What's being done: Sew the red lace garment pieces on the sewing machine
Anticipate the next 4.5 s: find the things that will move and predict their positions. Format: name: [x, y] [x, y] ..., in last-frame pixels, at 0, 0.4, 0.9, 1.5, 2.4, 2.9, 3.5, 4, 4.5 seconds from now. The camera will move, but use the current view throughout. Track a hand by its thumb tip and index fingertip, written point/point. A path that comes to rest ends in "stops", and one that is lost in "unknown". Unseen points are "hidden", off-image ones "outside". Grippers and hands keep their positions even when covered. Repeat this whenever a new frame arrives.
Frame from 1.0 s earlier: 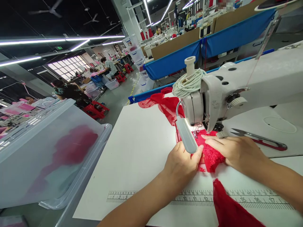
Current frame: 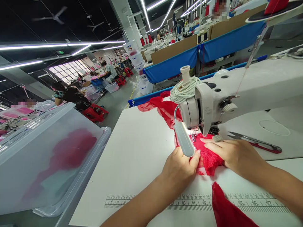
red lace garment piece: [209, 158] [208, 158] [207, 157] [209, 157] [220, 183] [219, 182] [222, 186] [217, 183] [215, 178]
left hand: [190, 156]/[196, 153] [190, 156]/[196, 153] [189, 153]/[193, 153] [192, 155]/[197, 156] [195, 151]/[188, 161] [194, 151]/[188, 163] [200, 156]/[191, 163] [192, 155]/[193, 161] [222, 187]/[200, 159]
right hand: [225, 150]/[207, 148] [226, 151]/[207, 147] [225, 152]/[203, 143] [221, 156]/[208, 152] [216, 152]/[211, 152] [222, 150]/[217, 146] [210, 150]/[204, 153] [217, 156]/[204, 151] [227, 159]/[218, 163]

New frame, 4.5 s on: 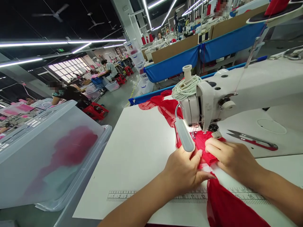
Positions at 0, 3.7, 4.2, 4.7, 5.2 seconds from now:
red lace garment piece: [213, 173] [213, 175] [218, 183] stops
left hand: [220, 181]/[199, 156] [202, 154]/[199, 155] [211, 169]/[202, 158] [219, 182]/[202, 155] [217, 178]/[201, 152]
right hand: [225, 155]/[216, 159] [211, 151]/[206, 146] [217, 149]/[212, 156] [218, 148]/[216, 157] [216, 146]/[214, 155]

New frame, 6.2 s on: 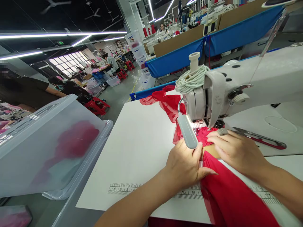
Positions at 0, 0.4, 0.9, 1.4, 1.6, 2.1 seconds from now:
left hand: [223, 179]/[200, 146] [227, 184]/[202, 146] [218, 174]/[200, 142] [217, 167]/[200, 142] stops
right hand: [220, 140]/[210, 143] [219, 149]/[205, 150] [217, 147]/[205, 148] [216, 144]/[204, 144] stops

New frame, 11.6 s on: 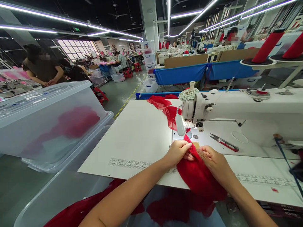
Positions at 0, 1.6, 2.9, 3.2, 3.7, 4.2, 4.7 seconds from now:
red lace garment piece: [197, 173] [199, 174] [196, 166] stops
left hand: [198, 142]/[189, 152] [197, 151]/[186, 156] [179, 142]/[180, 143] [190, 152]/[185, 142] [189, 155]/[186, 141] [188, 155]/[186, 140] [186, 154]/[186, 140]
right hand: [195, 149]/[197, 156] [193, 148]/[187, 148] [194, 145]/[184, 141] [196, 143]/[185, 140] stops

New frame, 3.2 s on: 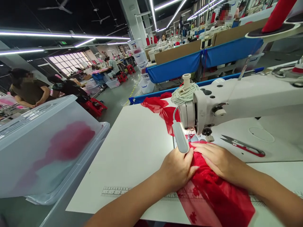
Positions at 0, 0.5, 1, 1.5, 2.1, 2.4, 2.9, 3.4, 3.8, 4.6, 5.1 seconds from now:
red lace garment piece: [212, 186] [210, 185] [210, 184] [210, 186] [210, 186] [209, 186] [209, 183] [211, 183] [211, 183] [209, 180] [211, 180]
left hand: [200, 167]/[191, 152] [199, 170]/[192, 150] [198, 169]/[192, 149] [195, 168]/[192, 148] [196, 169]/[191, 148] [195, 168]/[191, 148] [194, 164]/[188, 155] [201, 177]/[193, 149] [200, 178]/[193, 149] [199, 174]/[189, 152] [206, 181]/[194, 154]
right hand: [205, 154]/[191, 151] [205, 152]/[191, 151] [206, 151]/[193, 149] [206, 150]/[192, 147] [205, 149]/[193, 148] [203, 150]/[192, 148] [204, 151]/[193, 151] [207, 151]/[195, 150] [208, 151]/[196, 151] [202, 150]/[195, 148] [210, 153]/[200, 155]

